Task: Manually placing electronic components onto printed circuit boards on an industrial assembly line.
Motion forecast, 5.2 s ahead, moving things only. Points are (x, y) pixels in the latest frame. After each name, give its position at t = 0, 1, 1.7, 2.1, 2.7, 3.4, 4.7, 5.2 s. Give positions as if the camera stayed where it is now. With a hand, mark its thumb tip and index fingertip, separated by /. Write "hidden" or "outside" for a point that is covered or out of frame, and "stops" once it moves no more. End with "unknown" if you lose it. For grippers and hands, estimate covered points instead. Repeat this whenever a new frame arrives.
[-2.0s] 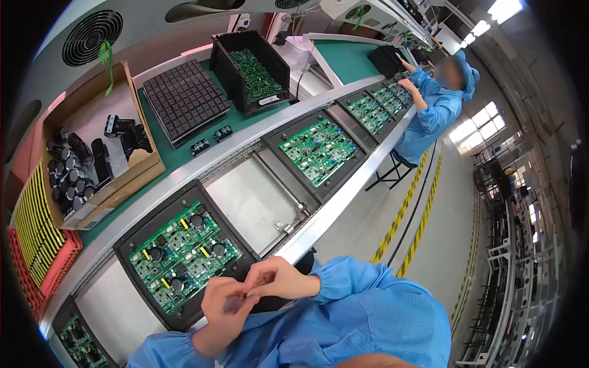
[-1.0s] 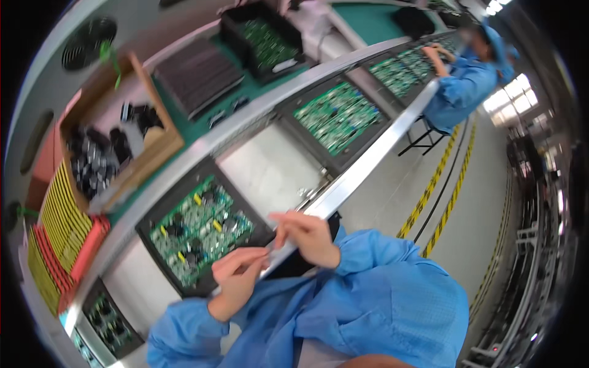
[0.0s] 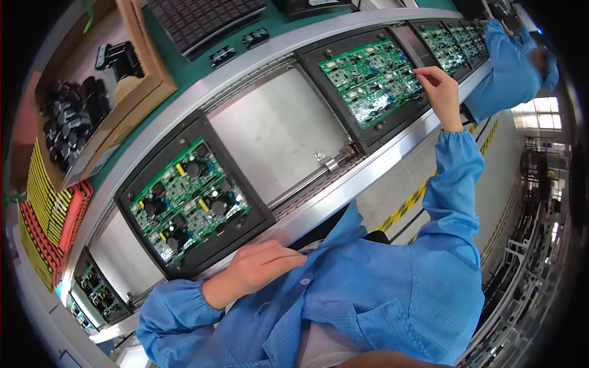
left hand: (290, 267)/(299, 258) (291, 268)/(305, 252) (354, 99)/(367, 98) (349, 99)/(356, 99) (355, 100)/(355, 99) (241, 16)/outside (345, 61)/(348, 52) (356, 61)/(354, 50)
right hand: (419, 74)/(417, 70) (407, 77)/(410, 73) (405, 75)/(411, 73) (413, 71)/(415, 70) (417, 70)/(417, 70) (269, 4)/outside (398, 53)/(391, 42) (411, 81)/(407, 74)

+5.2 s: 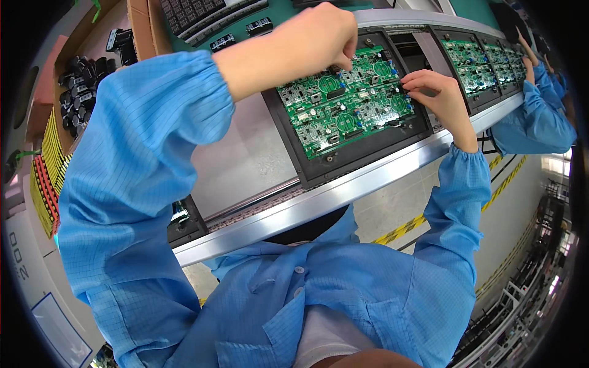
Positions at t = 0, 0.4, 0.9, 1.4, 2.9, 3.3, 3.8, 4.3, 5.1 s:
yellow and black transformer: hidden hidden hidden hidden (62, 184) (95, 152) (217, 119) (222, 121) (205, 134)
yellow and black transformer: hidden hidden hidden hidden (117, 73) (287, 87) (280, 94) (278, 96) (273, 97)
yellow and black transformer: hidden hidden hidden hidden hidden (75, 198) hidden hidden (218, 172)
left hand: (338, 66)/(339, 53) (348, 103)/(359, 93) (354, 106)/(360, 101) (104, 152)/(104, 138) (62, 181)/(53, 181) (97, 168)/(91, 144) (219, 123)/(219, 111) (219, 128)/(223, 117) (232, 166)/(239, 157)
right hand: (412, 96)/(408, 86) (420, 76)/(415, 73) (424, 74)/(420, 71) (382, 21)/(370, 7) (148, 58)/(117, 56) (301, 87)/(285, 72) (291, 95)/(276, 81) (289, 94)/(275, 83) (305, 139)/(295, 122)

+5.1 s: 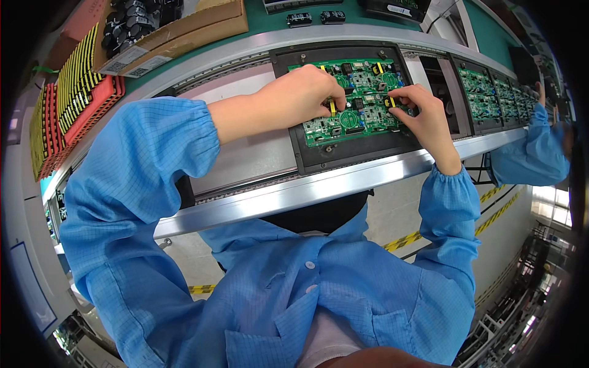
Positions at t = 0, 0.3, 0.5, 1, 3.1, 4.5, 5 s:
black cylindrical capacitor: hidden hidden hidden hidden (395, 65) (374, 73) (374, 73)
black cylindrical capacitor: hidden hidden hidden hidden hidden outside (349, 69)
left hand: (328, 114)/(338, 106) (329, 116)/(338, 109) (327, 113)/(336, 108) outside (333, 77)/(341, 66) outside (349, 79)/(348, 66)
right hand: (394, 110)/(393, 93) (395, 108)/(391, 93) (409, 91)/(407, 76) outside (403, 76)/(396, 57) (402, 56)/(395, 45) (359, 76)/(335, 54)

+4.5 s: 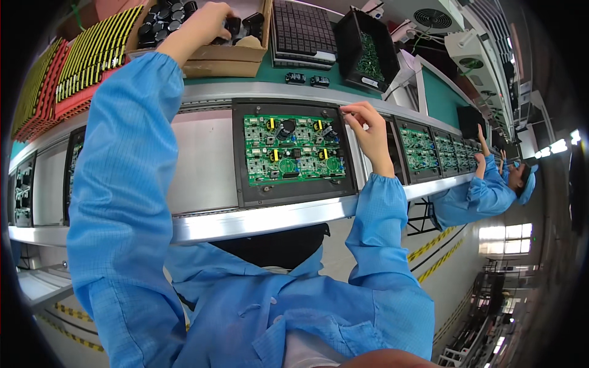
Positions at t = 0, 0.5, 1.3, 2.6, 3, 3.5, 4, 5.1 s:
black cylindrical capacitor: hidden hidden (295, 140) (268, 166) (262, 163) (278, 157) (276, 162) (274, 164)
black cylindrical capacitor: (232, 26) (304, 123) (347, 122) (323, 163) (319, 161) (327, 162) stops
left hand: (226, 33)/(236, 15) (302, 131)/(304, 122) (301, 163)/(297, 137) (263, 179)/(278, 162) (258, 175)/(270, 157) (278, 158)/(282, 148) (279, 148)/(282, 143) (286, 144)/(288, 139)
right hand: (349, 118)/(345, 109) (311, 130)/(296, 110) (345, 130)/(343, 113) (322, 176)/(316, 161) (319, 173)/(313, 159) (328, 172)/(321, 156) (332, 172)/(319, 154) (334, 173)/(322, 154)

